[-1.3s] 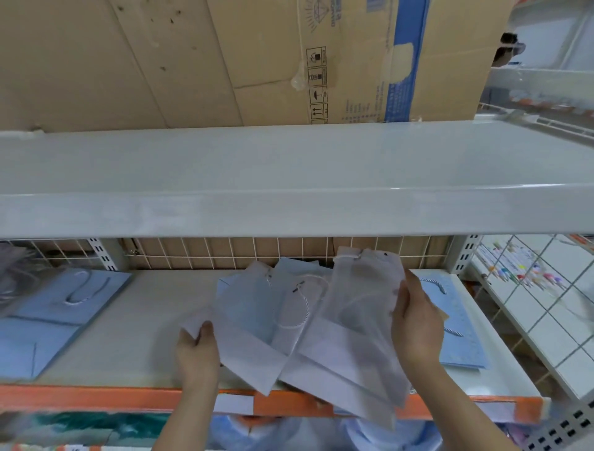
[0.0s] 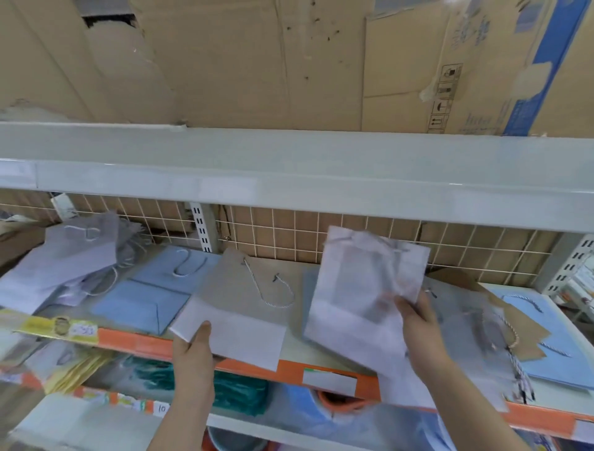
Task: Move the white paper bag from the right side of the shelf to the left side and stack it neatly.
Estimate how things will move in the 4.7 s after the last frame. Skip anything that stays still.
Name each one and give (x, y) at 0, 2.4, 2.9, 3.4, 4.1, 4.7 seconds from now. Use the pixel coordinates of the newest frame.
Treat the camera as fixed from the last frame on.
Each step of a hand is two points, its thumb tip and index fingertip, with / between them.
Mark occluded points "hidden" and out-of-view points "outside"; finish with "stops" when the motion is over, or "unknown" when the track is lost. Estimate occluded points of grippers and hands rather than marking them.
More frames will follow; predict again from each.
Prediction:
translucent white paper bag: (239, 312) hidden (8, 252) (97, 268) (100, 267) (109, 256)
translucent white paper bag: (364, 298) (77, 251) (73, 248) hidden hidden hidden
right hand: (397, 298)/(393, 285) (87, 253)/(107, 243) (79, 253)/(96, 243) (98, 256)/(110, 251) (91, 264)/(104, 257) (76, 269)/(90, 264)

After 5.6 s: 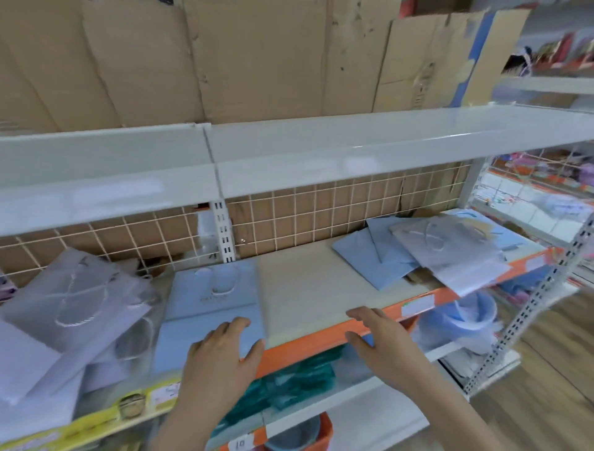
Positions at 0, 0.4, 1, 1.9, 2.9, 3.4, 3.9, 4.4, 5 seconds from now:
translucent white paper bag: (450, 253) (450, 253) (450, 253) (431, 264) (374, 267) (310, 323) (209, 413) (75, 418) outside
translucent white paper bag: hidden hidden (480, 225) (474, 226) (456, 215) (397, 256) (310, 295) (218, 287) (95, 289)
left hand: (263, 333)/(252, 313) (349, 299)/(336, 286) (399, 260)/(386, 252) (441, 266)/(431, 269) (374, 278)/(371, 273) (287, 351)/(290, 351) outside outside outside
right hand: (346, 329)/(343, 309) (430, 311)/(424, 295) (465, 263)/(461, 253) (481, 248)/(481, 227) (475, 215)/(469, 207) (422, 261)/(421, 255) (344, 293)/(339, 287) (259, 276)/(253, 269) (154, 276)/(154, 270)

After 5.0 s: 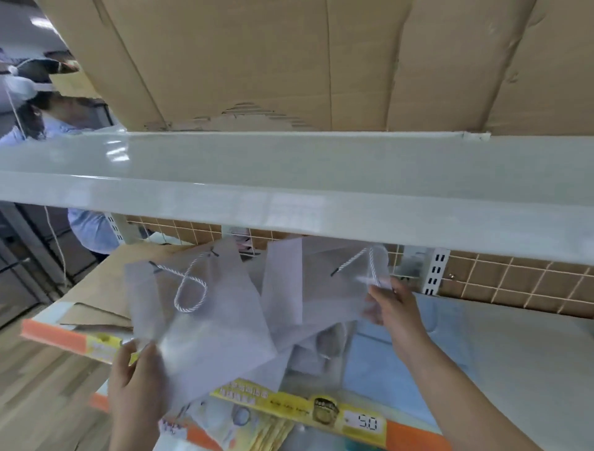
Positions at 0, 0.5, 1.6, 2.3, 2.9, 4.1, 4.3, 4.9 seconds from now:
translucent white paper bag: (200, 321) (192, 297) (266, 299) (269, 307) (259, 307) (265, 298) stops
translucent white paper bag: (323, 282) (287, 287) (303, 297) (297, 306) (288, 297) (304, 295) stops
left hand: (151, 346)/(154, 352) (157, 293)/(150, 299) (281, 298)/(275, 278) (274, 289)/(254, 269) (259, 294)/(239, 271) (263, 302)/(261, 283) (266, 311)/(262, 285) (267, 306)/(269, 294)
right hand: (371, 289)/(370, 282) (312, 296)/(325, 275) (311, 309)/(335, 284) (319, 303)/(335, 297) (293, 308)/(318, 282) (304, 313)/(312, 294) (302, 326)/(312, 305) (321, 329)/(328, 311)

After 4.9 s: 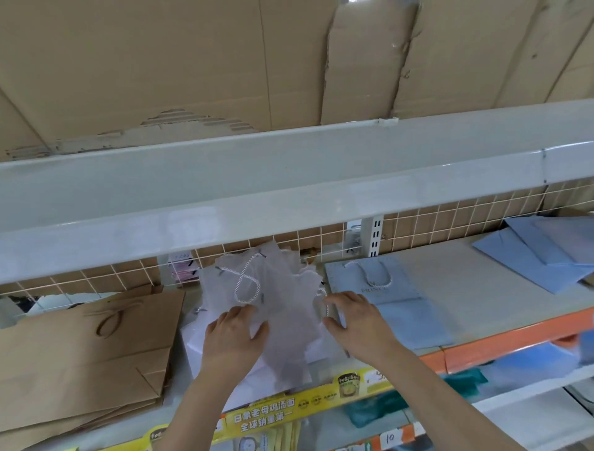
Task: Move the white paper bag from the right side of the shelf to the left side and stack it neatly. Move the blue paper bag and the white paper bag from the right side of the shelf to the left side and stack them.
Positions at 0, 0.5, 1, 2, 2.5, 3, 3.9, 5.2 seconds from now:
translucent white paper bag: (570, 237) (570, 237) (570, 237) (570, 237) (578, 250) outside (544, 251) (391, 424)
light blue paper bag: (538, 242) (538, 242) (538, 242) (538, 242) (538, 242) (538, 242) (553, 238) (404, 311)
left hand: (263, 318)/(256, 306) (335, 340)/(325, 326) (498, 341)/(470, 322) outside/(583, 245) outside outside outside/(588, 253) outside
right hand: (325, 315)/(322, 298) (408, 333)/(398, 313) (593, 339)/(573, 316) outside outside outside outside (497, 304)/(497, 306)

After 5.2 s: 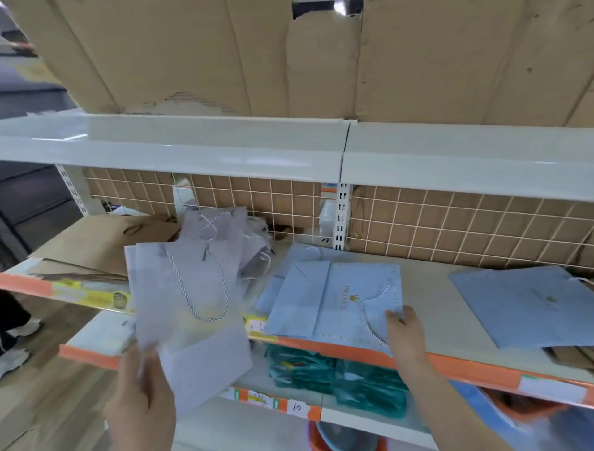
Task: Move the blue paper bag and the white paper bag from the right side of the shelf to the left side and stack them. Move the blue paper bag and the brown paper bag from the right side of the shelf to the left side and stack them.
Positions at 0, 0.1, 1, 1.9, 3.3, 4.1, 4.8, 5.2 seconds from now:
translucent white paper bag: (190, 321) (183, 310) (196, 250) (214, 251) (218, 248) (219, 240) (219, 240) hidden
light blue paper bag: (336, 302) (329, 301) (337, 300) (340, 297) (317, 287) (312, 279) stops
left hand: (150, 360)/(153, 341) (145, 346)/(148, 328) (160, 252)/(166, 252) (210, 259)/(206, 234) (217, 266)/(221, 255) (213, 281)/(214, 267) (341, 332)/(346, 302) (444, 370)/(440, 337)
right hand: (392, 314)/(389, 316) (379, 307)/(381, 307) (312, 283)/(326, 272) (295, 317)/(306, 279) (281, 299)/(286, 287) (269, 283)/(281, 270) (422, 376)/(430, 350) (566, 447)/(569, 415)

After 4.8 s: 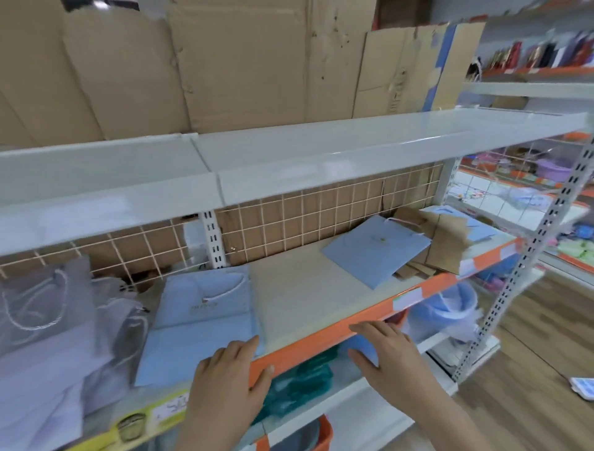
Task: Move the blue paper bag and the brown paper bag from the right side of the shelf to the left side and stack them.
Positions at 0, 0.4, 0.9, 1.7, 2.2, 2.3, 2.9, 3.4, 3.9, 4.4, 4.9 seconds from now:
light blue paper bag: (376, 249) (376, 249) (376, 249) (383, 244) (383, 247) (388, 249) (388, 249) (381, 257) (389, 251) (368, 258) (296, 320)
brown paper bag: (438, 238) (438, 238) (438, 238) (438, 238) (442, 235) (441, 235) (441, 237) (445, 234) (446, 235) (434, 240) (384, 276)
left hand: (273, 355)/(261, 322) (362, 332)/(346, 306) (391, 280)/(377, 265) (404, 270)/(374, 253) (393, 301)/(384, 275) (396, 299)/(389, 275) (406, 275)/(384, 264) (386, 268)/(353, 282) (379, 261)/(368, 260) (358, 278)/(356, 271) (271, 367)/(264, 358)
right hand: (349, 347)/(344, 322) (438, 334)/(430, 313) (472, 286)/(464, 271) (458, 248)/(464, 242) (455, 244)/(458, 241) (452, 242)/(456, 239) (461, 245)/(459, 233) (460, 240)/(458, 227) (467, 246)/(464, 231) (459, 244)/(457, 230) (411, 288)/(410, 265)

